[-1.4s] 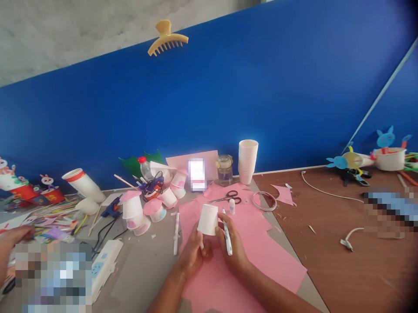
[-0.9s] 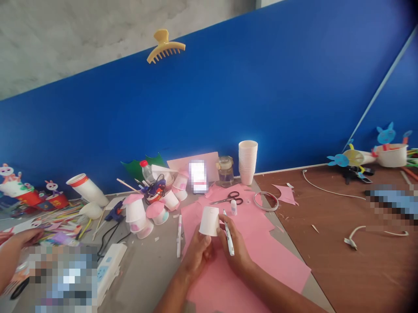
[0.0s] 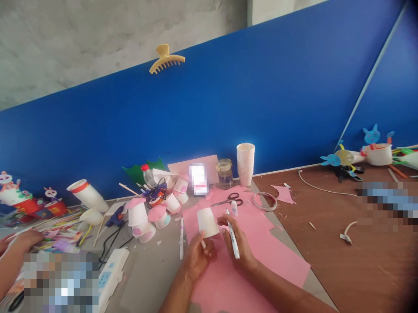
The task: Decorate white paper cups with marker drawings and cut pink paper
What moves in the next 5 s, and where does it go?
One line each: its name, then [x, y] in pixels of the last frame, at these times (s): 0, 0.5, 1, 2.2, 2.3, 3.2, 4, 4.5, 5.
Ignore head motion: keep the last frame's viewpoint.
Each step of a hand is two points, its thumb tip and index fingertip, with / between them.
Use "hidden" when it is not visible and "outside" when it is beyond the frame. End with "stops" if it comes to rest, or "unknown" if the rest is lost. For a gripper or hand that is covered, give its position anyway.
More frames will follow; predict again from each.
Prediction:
white marker with teal band: [233, 240] [239, 254] [238, 251] stops
right hand: [224, 229]/[222, 217] [224, 243]/[214, 236] [222, 240]/[216, 241] [223, 239]/[218, 242] [223, 240]/[218, 242] [224, 237]/[220, 235] [224, 239]/[221, 242] [225, 235]/[221, 237] [224, 236]/[219, 237]

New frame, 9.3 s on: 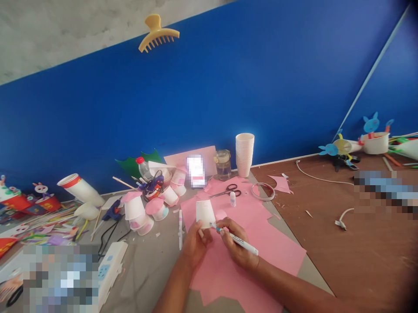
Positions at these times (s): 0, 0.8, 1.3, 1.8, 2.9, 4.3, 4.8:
right hand: [222, 229]/[217, 230] [224, 228]/[219, 230] [223, 229]/[220, 232] [222, 228]/[218, 230] [223, 225]/[220, 227] [223, 225]/[218, 219] [222, 225]/[218, 221]

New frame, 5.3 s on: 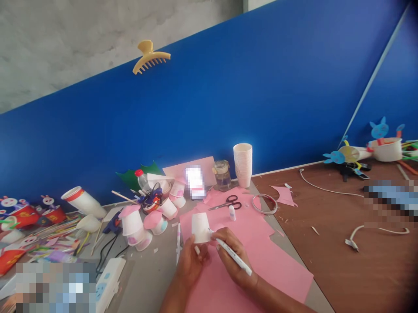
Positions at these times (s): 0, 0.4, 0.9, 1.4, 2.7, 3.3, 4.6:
white marker with teal band: [234, 256] [235, 255] [237, 248] [236, 255] [237, 251] [235, 250] [236, 256]
right hand: [219, 244]/[212, 240] [218, 247]/[212, 248] [220, 239]/[216, 242] [216, 246]/[212, 249] [218, 244]/[215, 246] [217, 246]/[214, 248] [217, 246]/[214, 250]

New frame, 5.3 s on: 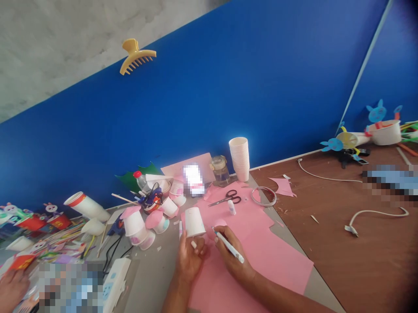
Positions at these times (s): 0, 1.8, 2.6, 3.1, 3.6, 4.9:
white paper cup: [194, 222] [205, 231] [211, 233] [214, 239] [213, 237] [208, 238]
white marker with teal band: [230, 247] [230, 240] [229, 242] [234, 238] [233, 236] [224, 247]
left hand: [190, 228]/[198, 236] [212, 243]/[201, 227] [216, 245]/[209, 230] [192, 234]/[201, 228] [203, 241]/[206, 228] unknown
right hand: [217, 237]/[215, 234] [221, 234]/[218, 219] [218, 240]/[217, 220] [220, 233]/[215, 222] [220, 230]/[215, 221] [215, 243]/[211, 226]

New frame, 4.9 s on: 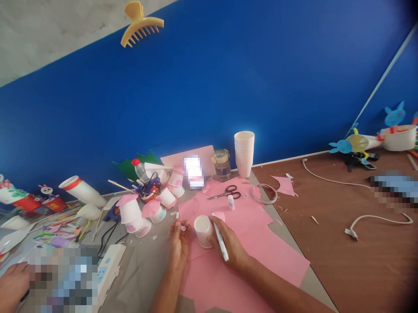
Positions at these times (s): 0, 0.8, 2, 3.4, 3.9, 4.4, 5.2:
white paper cup: [204, 231] [210, 232] [210, 232] [210, 232] [212, 216] [195, 220] [187, 220]
white marker with teal band: [221, 241] [213, 278] [207, 273] [206, 280] [231, 226] [220, 259] [207, 240]
small white marker cap: hidden [183, 230] [189, 239] [193, 241] [240, 201] [218, 220] [214, 219]
right hand: [212, 237]/[209, 220] [205, 269]/[192, 265] [199, 274]/[190, 268] unknown

